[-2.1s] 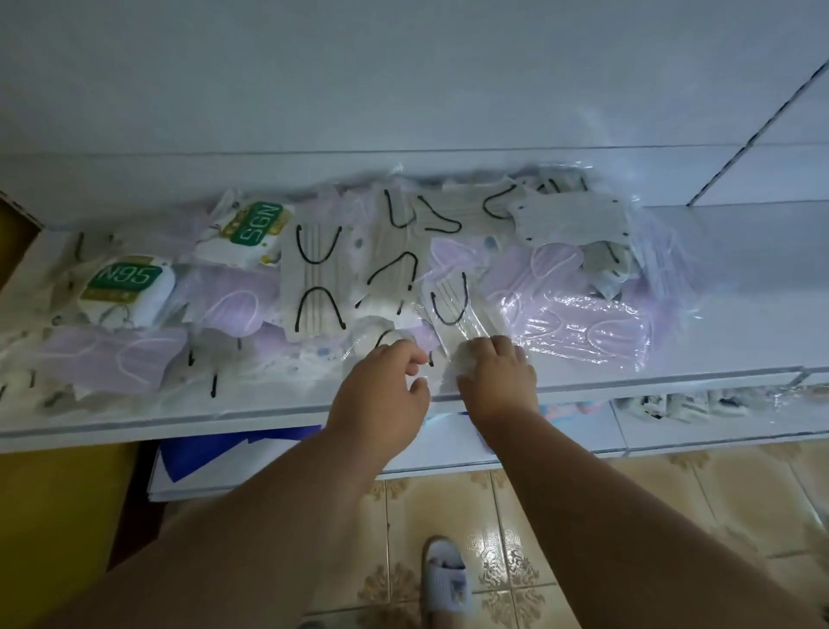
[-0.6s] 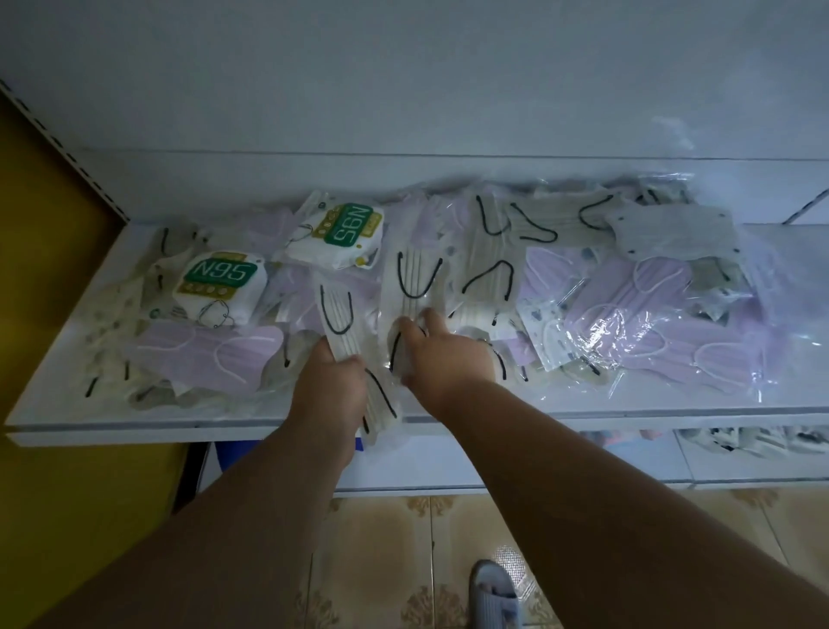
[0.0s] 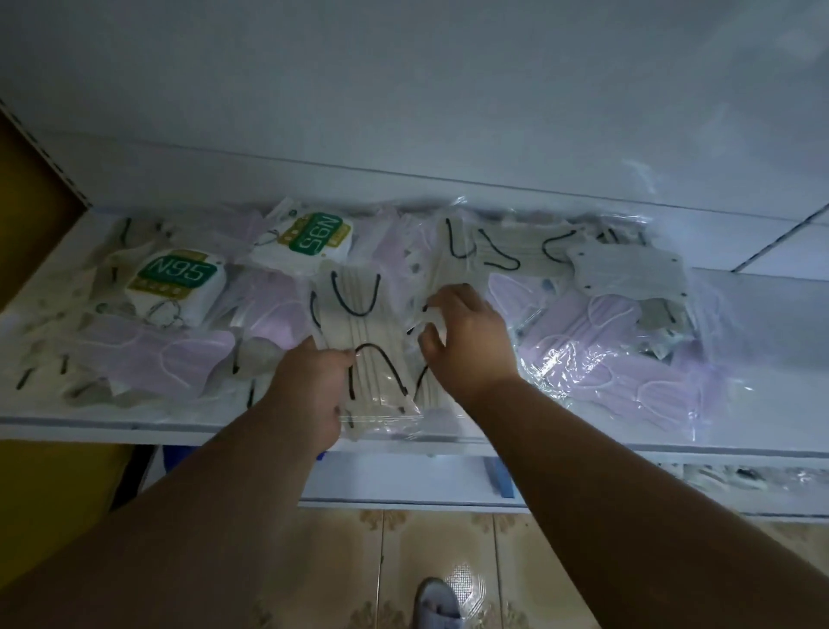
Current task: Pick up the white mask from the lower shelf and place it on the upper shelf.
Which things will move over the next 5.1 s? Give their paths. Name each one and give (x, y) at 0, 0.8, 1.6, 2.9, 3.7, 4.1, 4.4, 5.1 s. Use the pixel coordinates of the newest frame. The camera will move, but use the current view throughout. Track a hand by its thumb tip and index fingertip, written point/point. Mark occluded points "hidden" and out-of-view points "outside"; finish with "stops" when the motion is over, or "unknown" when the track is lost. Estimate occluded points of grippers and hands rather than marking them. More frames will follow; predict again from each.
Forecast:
bunch of white masks with black loops: (364, 345) (395, 364) (409, 389) (363, 466) hidden hidden hidden hidden
left hand: (357, 348)/(358, 340) (406, 370)/(398, 360) (383, 359)/(382, 351) (335, 510)/(327, 468) unknown
right hand: (426, 326)/(432, 300) (474, 313)/(470, 289) (488, 332)/(471, 294) (378, 506)/(384, 491) unknown

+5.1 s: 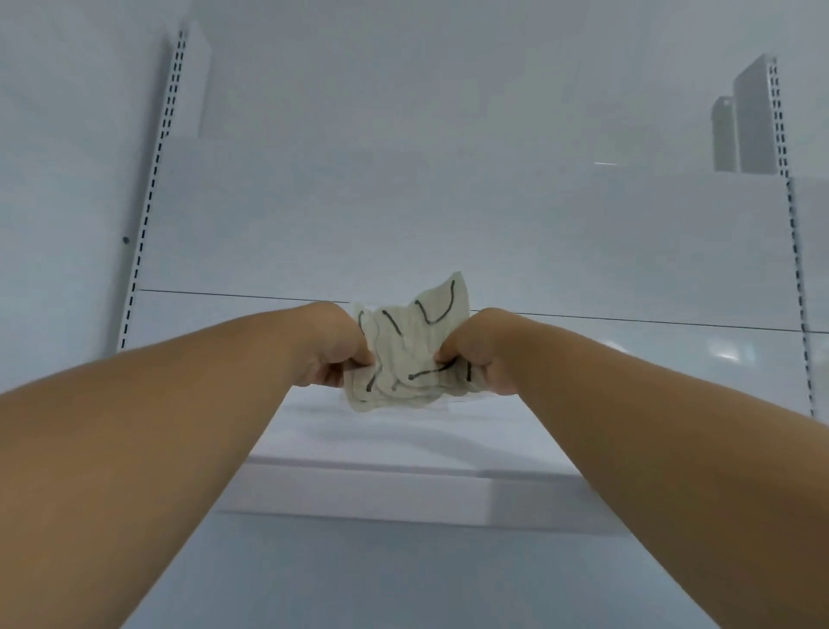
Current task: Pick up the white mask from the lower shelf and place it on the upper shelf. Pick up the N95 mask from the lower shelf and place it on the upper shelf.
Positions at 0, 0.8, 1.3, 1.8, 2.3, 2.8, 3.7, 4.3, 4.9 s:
bunch of white masks with black loops: (412, 350) (397, 429) stops
N95 mask packet with green label: outside outside outside outside outside outside hidden outside (779, 374)
left hand: (364, 362)/(372, 354) (345, 363)/(352, 348) unknown
right hand: (443, 366)/(441, 357) (430, 368)/(422, 340) unknown

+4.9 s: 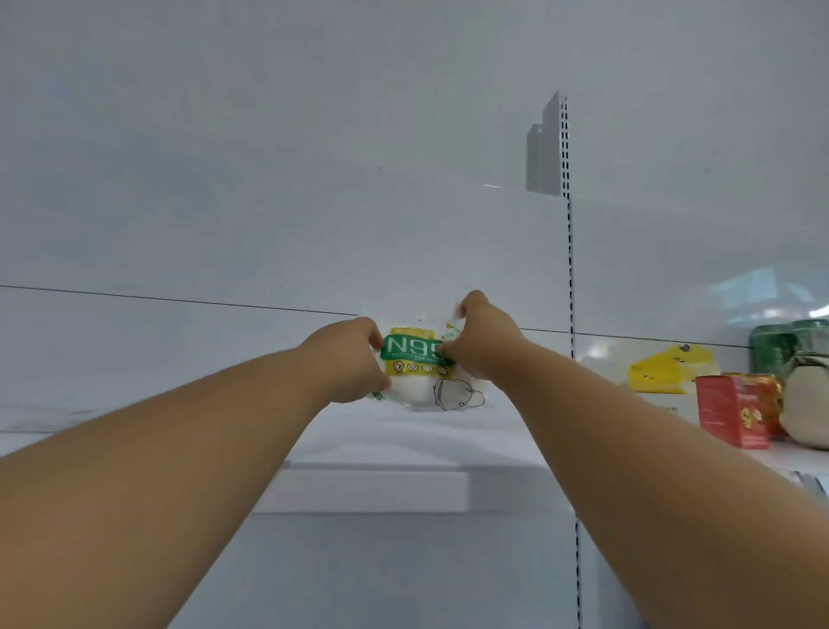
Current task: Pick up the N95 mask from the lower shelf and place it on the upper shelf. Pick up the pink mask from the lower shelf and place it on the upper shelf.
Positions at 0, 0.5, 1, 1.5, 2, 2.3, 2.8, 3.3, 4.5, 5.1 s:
N95 mask packet with green label: (421, 363) (448, 423) (448, 423) hidden hidden hidden hidden hidden hidden hidden
left hand: (390, 381)/(385, 346) (410, 390)/(398, 381) (137, 455)/(153, 439) unknown
right hand: (446, 348)/(461, 322) (466, 374)/(464, 360) (246, 401)/(265, 371) unknown

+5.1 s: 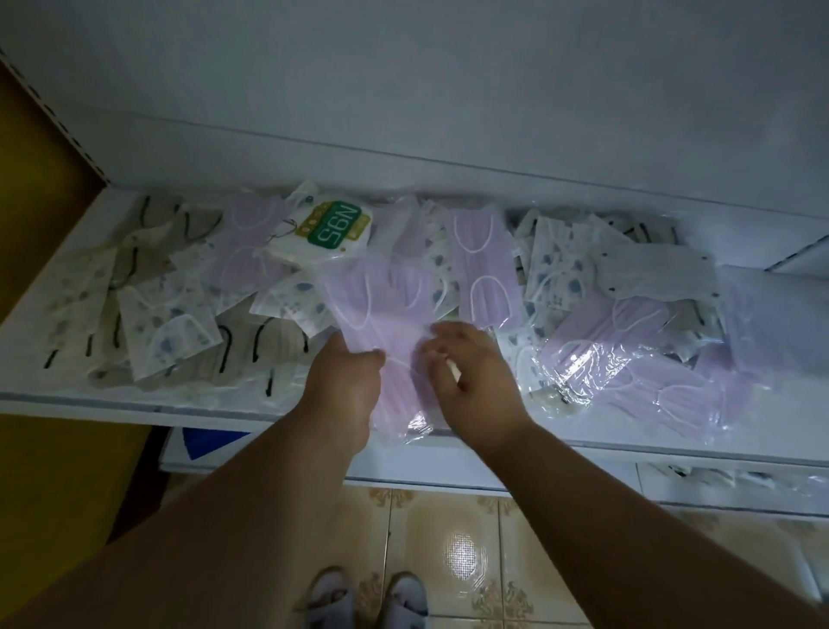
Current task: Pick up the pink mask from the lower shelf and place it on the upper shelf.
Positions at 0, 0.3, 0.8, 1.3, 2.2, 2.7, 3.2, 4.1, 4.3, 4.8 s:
bunch of pink masks: (386, 340) (378, 351) (422, 357) (501, 396) (525, 403) (522, 404) (549, 414) (796, 532) outside outside
left hand: (388, 347)/(381, 329) (371, 361)/(369, 330) (424, 370)/(425, 358) (534, 403)/(520, 389) (552, 414)/(537, 402) (552, 418)/(538, 408) (584, 410)/(577, 405) outside outside outside
right hand: (432, 350)/(419, 344) (481, 326)/(488, 278) (482, 381)/(473, 374) (566, 383)/(618, 344) (618, 413)/(638, 383) (643, 415)/(641, 393) (610, 453)/(595, 461) outside outside outside

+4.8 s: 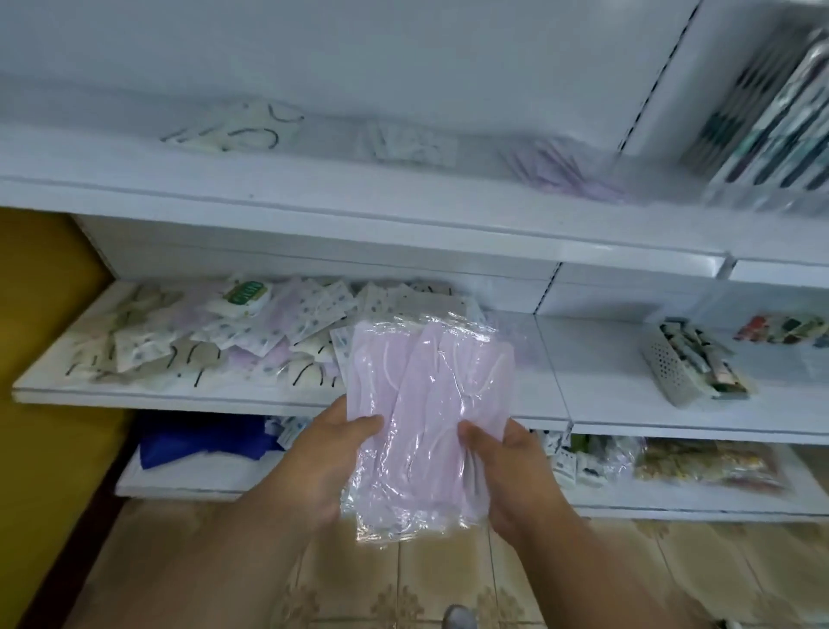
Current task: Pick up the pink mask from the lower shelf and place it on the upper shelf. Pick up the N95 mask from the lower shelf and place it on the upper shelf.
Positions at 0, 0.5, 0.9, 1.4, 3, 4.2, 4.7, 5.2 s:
bunch of pink masks: (425, 421) (415, 345) (545, 260) (606, 167) hidden hidden hidden hidden
N95 mask packet with green label: (241, 297) (241, 297) (241, 297) (241, 297) (241, 297) (241, 297) (230, 297) (159, 426)
left hand: (384, 418)/(388, 397) (366, 324)/(369, 302) (490, 250)/(499, 229) (589, 153)/(569, 147) (186, 393)/(185, 370) (176, 346)/(180, 337) (156, 334)/(168, 347) (94, 430)/(111, 419)
right hand: (461, 424)/(457, 418) (461, 341)/(461, 331) (588, 257)/(589, 242) (641, 173)/(638, 175) (211, 318)/(221, 315) (254, 321)/(264, 331) (225, 302)/(229, 302) (195, 416)/(182, 411)

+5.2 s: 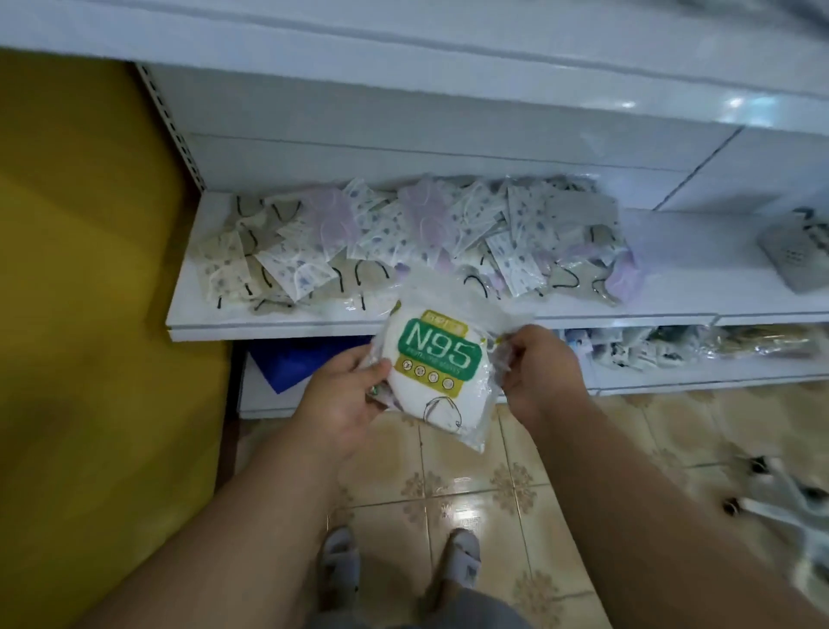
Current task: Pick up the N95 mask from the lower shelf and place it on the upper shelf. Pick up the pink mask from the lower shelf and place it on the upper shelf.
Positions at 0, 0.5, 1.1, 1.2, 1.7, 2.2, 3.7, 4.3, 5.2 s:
N95 mask packet with green label: (438, 359) outside outside hidden hidden outside hidden hidden hidden
left hand: (389, 370)/(392, 357) (807, 364)/(802, 324) unknown
right hand: (507, 347)/(507, 343) outside unknown

